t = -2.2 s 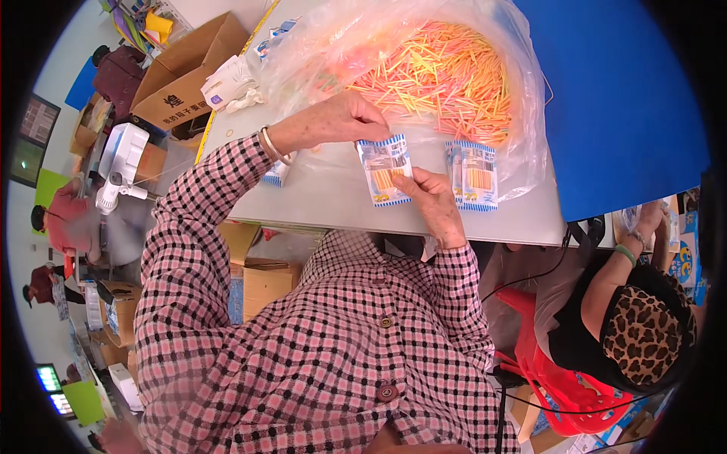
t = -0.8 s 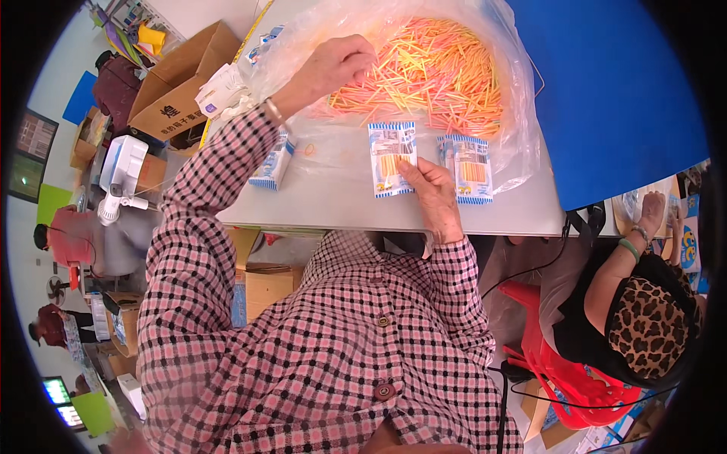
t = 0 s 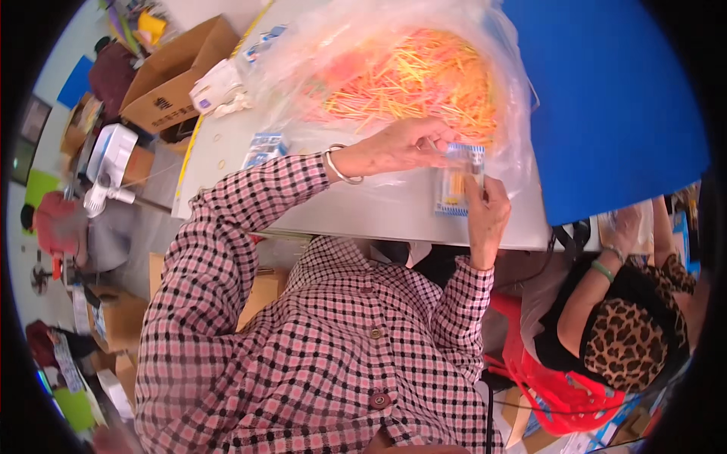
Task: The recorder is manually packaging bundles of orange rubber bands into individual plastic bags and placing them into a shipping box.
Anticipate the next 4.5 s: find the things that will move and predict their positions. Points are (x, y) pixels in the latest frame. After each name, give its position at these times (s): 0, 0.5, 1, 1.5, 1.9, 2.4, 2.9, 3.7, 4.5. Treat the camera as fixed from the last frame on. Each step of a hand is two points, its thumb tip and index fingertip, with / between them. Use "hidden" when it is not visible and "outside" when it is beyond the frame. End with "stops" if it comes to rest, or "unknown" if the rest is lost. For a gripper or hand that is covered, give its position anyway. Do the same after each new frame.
blue and white plastic packet: (463, 176) (448, 166) (460, 182) stops
blue and white plastic packet: (265, 151) (265, 151) (266, 139) (368, 162) (378, 170) stops
bunch of orange and yellow sticks: hidden hidden hidden hidden hidden hidden hidden (433, 47) (376, 102)
left hand: (442, 160)/(450, 140) (267, 147)/(267, 132) (276, 117)/(276, 108) (377, 144)/(379, 134) (382, 154)/(381, 145) (427, 91)/(409, 89) (448, 77)/(443, 69) (438, 62)/(429, 60) (385, 94)/(397, 112)
right hand: (465, 184)/(472, 178) (432, 167)/(456, 151) (357, 180)/(371, 157) (378, 172)/(382, 163) (383, 172)/(386, 173) (382, 174)/(387, 182) (377, 175)/(382, 180) (380, 168)/(387, 176) (385, 172)/(379, 181)

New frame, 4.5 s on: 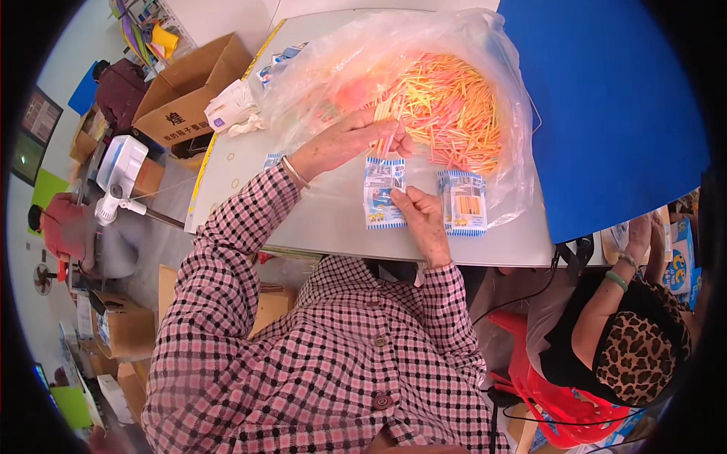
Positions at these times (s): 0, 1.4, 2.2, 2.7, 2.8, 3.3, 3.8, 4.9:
blue and white plastic packet: (385, 193) (385, 211) (385, 217) (386, 219) stops
bunch of orange and yellow sticks: (385, 127) (373, 139) (383, 160) (376, 161) (375, 163) (375, 161) (377, 160) (352, 169)
left hand: (394, 120)/(405, 137) (381, 133)/(396, 149) (390, 159)/(398, 175) (383, 162)/(394, 174) (382, 162)/(395, 175) (382, 157)/(395, 172) (387, 161)/(401, 168) (358, 167)/(369, 177)
right hand: (394, 194)/(387, 203) (393, 210)/(382, 211) (395, 214)/(392, 218) (399, 210)/(393, 214) (399, 211)/(392, 214) (398, 217)/(392, 213) stops

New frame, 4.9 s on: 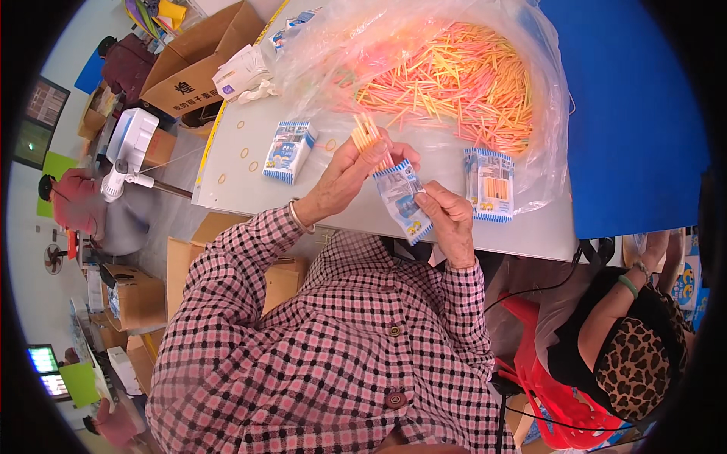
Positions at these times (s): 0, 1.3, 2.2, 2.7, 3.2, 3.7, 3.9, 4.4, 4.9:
blue and white plastic packet: (403, 202) (405, 205) (403, 167) (411, 162) (401, 171) (449, 157) (488, 178) (487, 180) (490, 185)
bunch of orange and yellow sticks: (371, 142) (395, 151) (405, 166) (409, 173) (399, 180) (449, 167) (487, 185) (490, 186) (494, 188)
left hand: (379, 139)/(390, 151) (408, 160)/(421, 160) (415, 165)/(423, 133) (407, 163)/(417, 139) (410, 166)/(420, 145) (450, 149)/(454, 128) (500, 170)/(497, 151) (307, 135)/(306, 111) (298, 126)/(298, 119)
right hand: (419, 198)/(411, 196) (417, 206)/(414, 189) (418, 178)/(416, 182) (412, 175)/(405, 166) (404, 184)/(396, 178) (487, 179)/(503, 166) (500, 187)/(511, 174) (483, 186)/(493, 169) (401, 186)/(408, 169)

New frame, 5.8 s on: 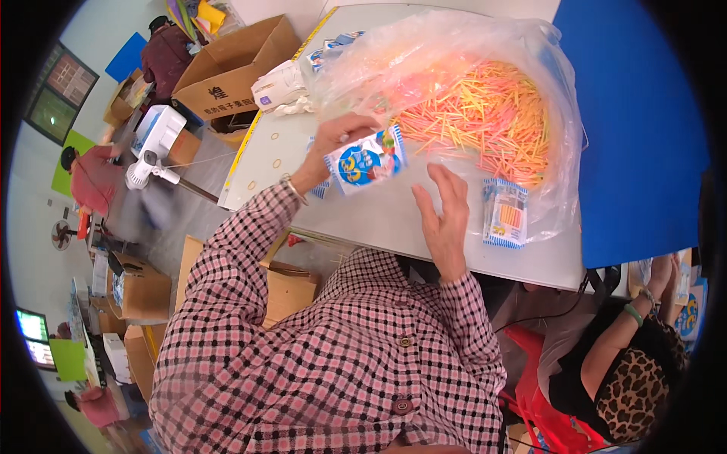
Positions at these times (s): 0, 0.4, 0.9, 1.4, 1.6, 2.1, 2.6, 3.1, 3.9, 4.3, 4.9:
blue and white plastic packet: (367, 160) (390, 212) (403, 210) (424, 173) (424, 177) (402, 173) (422, 186) (429, 193) (417, 199) (416, 202) (422, 190)
left hand: (368, 132)/(371, 123) (398, 157)/(401, 148) (405, 225)/(405, 201) (421, 156)/(430, 147) (426, 151)/(434, 141) (414, 160)/(423, 137) (419, 175)/(421, 174) (429, 176)/(431, 174) (508, 114)/(500, 102) (498, 110)/(497, 102) (485, 93)/(478, 96)
right hand: (419, 189)/(432, 171) (413, 187)/(426, 172) (431, 181)/(434, 170) (434, 183)/(426, 176) (431, 187)/(428, 180) (425, 186)/(435, 171) (430, 188)/(429, 183) (432, 192)/(432, 191) (430, 197)/(426, 195) (429, 196)/(425, 193) (433, 191)/(428, 195)

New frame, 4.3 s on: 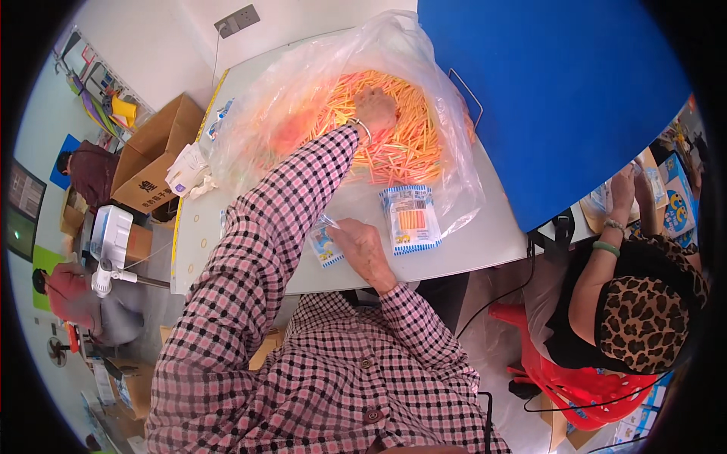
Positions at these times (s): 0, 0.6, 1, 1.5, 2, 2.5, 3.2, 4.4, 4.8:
blue and white plastic packet: (326, 239) (327, 228) (336, 220) (337, 221) (336, 231) (332, 235) (323, 231) (329, 224) (328, 239)
bunch of pink and orange sticks: hidden (348, 104) (312, 150) (299, 163) (298, 181) (298, 196) (317, 235) (324, 234) (324, 248)
left hand: (387, 118)/(385, 110) (361, 110)/(358, 114) (324, 137)/(332, 143) (308, 142)/(320, 148) (311, 162)/(334, 173) (312, 185)/(335, 186) (329, 195)/(345, 194) (332, 217)/(338, 196) (330, 235)/(336, 206)
right hand: (334, 230)/(332, 228) (335, 225)/(334, 230) (343, 218)/(341, 226) (345, 216)/(339, 225) (342, 226)/(334, 230) (340, 232)/(332, 232) (337, 228)/(326, 224) (334, 228)/(330, 227) (333, 240)/(335, 236)

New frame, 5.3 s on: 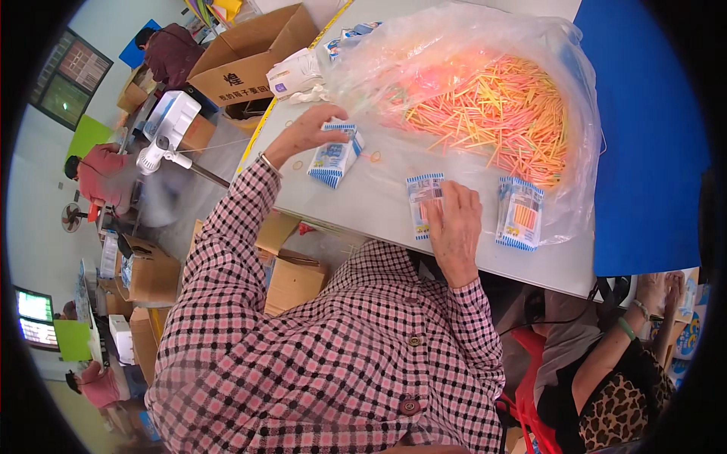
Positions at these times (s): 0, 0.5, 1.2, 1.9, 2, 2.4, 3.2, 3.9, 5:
blue and white plastic packet: (334, 153) (335, 133) (461, 183) (463, 189) (465, 185) (452, 190) (453, 197) (469, 188) (494, 106)
small bunch of orange sticks: hidden hidden hidden hidden hidden hidden hidden (448, 98) (441, 150)
left hand: (344, 138)/(347, 119) (335, 120)/(336, 110) (443, 173)/(445, 162) (449, 172)/(448, 166) (456, 155)/(456, 148) (466, 124)/(468, 111) (463, 112)/(466, 102) (456, 101)/(448, 95) (460, 133)/(466, 142)
right hand: (430, 205)/(441, 186) (418, 203)/(427, 187) (447, 188)/(451, 186) (454, 191)/(456, 190) (458, 189)/(460, 188) (450, 193)/(451, 190) (448, 192)/(448, 191) (462, 184)/(458, 191) (490, 112)/(484, 108)

